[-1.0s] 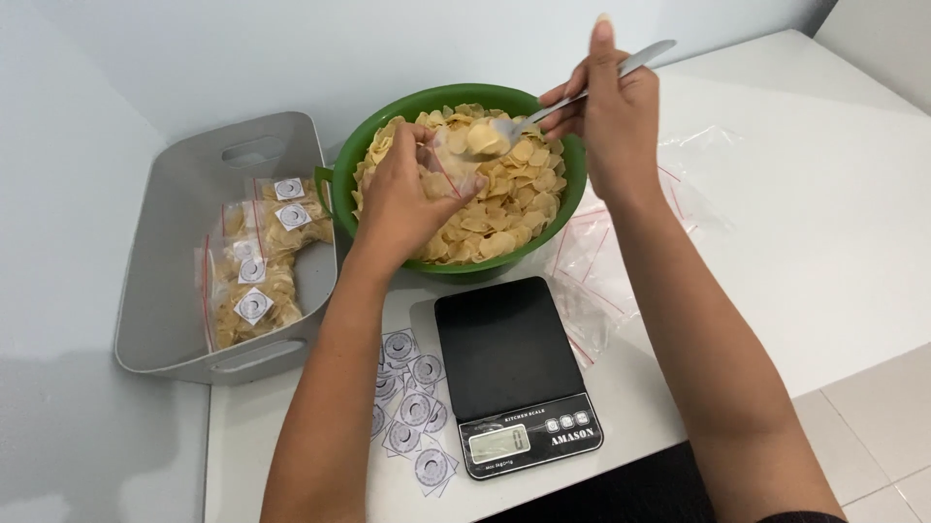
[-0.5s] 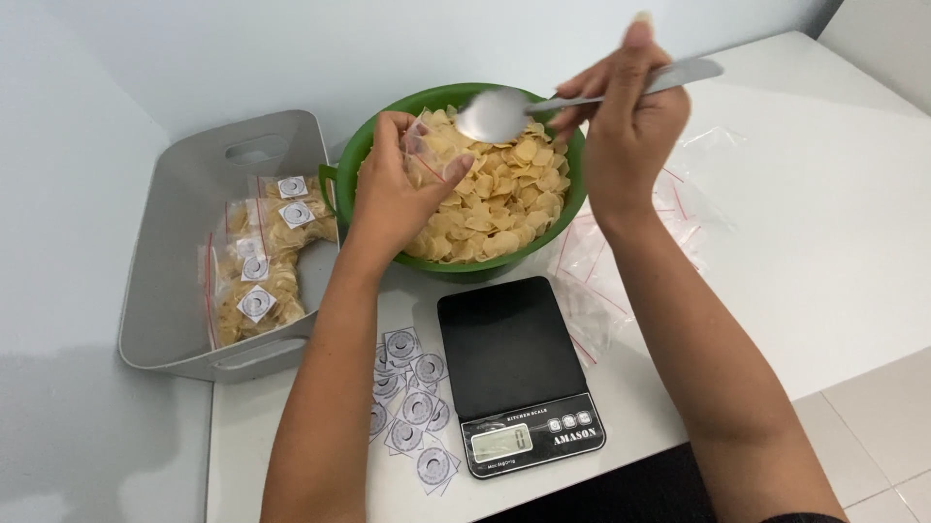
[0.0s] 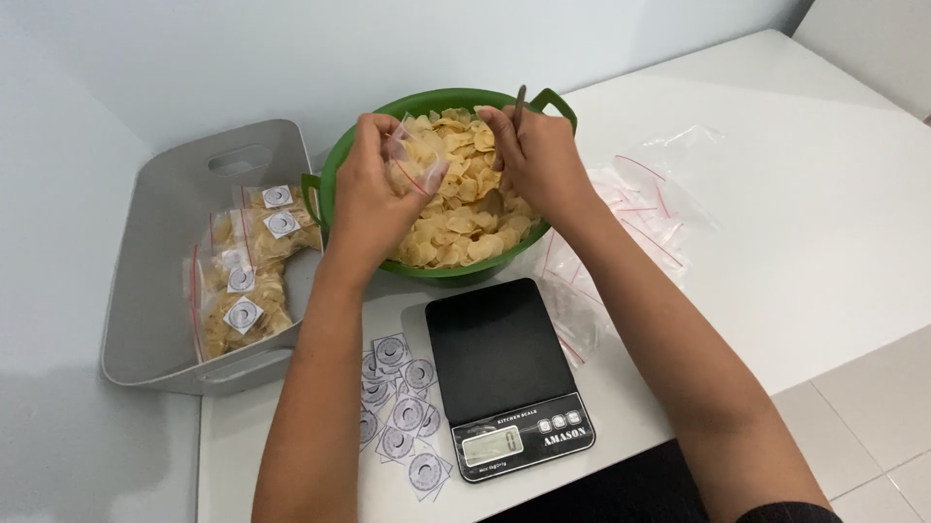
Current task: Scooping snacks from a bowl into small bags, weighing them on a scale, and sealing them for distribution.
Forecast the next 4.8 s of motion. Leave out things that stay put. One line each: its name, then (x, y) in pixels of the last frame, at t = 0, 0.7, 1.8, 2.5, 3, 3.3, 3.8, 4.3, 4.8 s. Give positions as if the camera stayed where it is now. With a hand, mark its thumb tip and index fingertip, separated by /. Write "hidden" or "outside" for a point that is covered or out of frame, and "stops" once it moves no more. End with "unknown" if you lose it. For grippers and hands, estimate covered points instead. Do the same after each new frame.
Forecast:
metal spoon: (511, 142) (507, 148) (505, 113) (502, 200) stops
small clear zip bag of chips: (415, 160) (420, 167) (421, 168) (392, 164) (479, 264) (493, 314) (483, 340) (488, 346) (491, 348)
left hand: (444, 170)/(400, 135) (443, 177)/(406, 143) (465, 165)/(411, 141) (443, 155)/(351, 118) (489, 305)/(434, 195) (498, 337)/(476, 236) (451, 310)/(447, 287) (444, 322)/(434, 288) (464, 333)/(460, 302)
right hand: (482, 108)/(495, 157) (520, 90)/(508, 138) (518, 74)/(505, 105) (513, 269)/(504, 187) (507, 269)/(490, 229) (487, 343)/(465, 284) (480, 337)/(466, 315) (496, 284)/(493, 275) (537, 276)/(539, 311)

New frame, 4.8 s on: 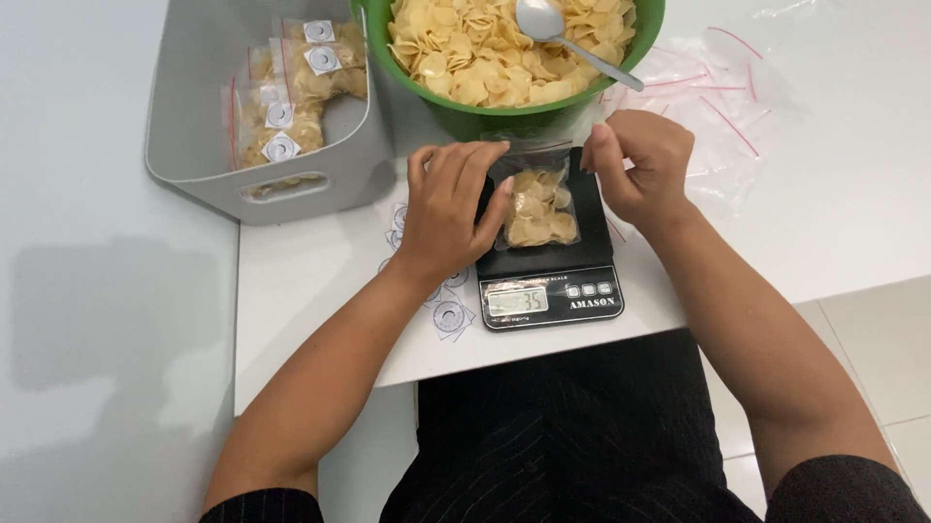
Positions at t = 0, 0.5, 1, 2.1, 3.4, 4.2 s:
small clear zip bag of chips: (537, 198) (537, 198) (537, 198) (537, 198) (548, 97) outside
left hand: (511, 180)/(512, 145) (513, 181)/(511, 144) (517, 183)/(515, 147) (497, 169)/(477, 169) (514, 56)/(522, 59) outside
right hand: (601, 124)/(593, 172) (608, 124)/(592, 169) (607, 124)/(591, 171) (597, 118)/(610, 159) (584, 32)/(577, 41) outside

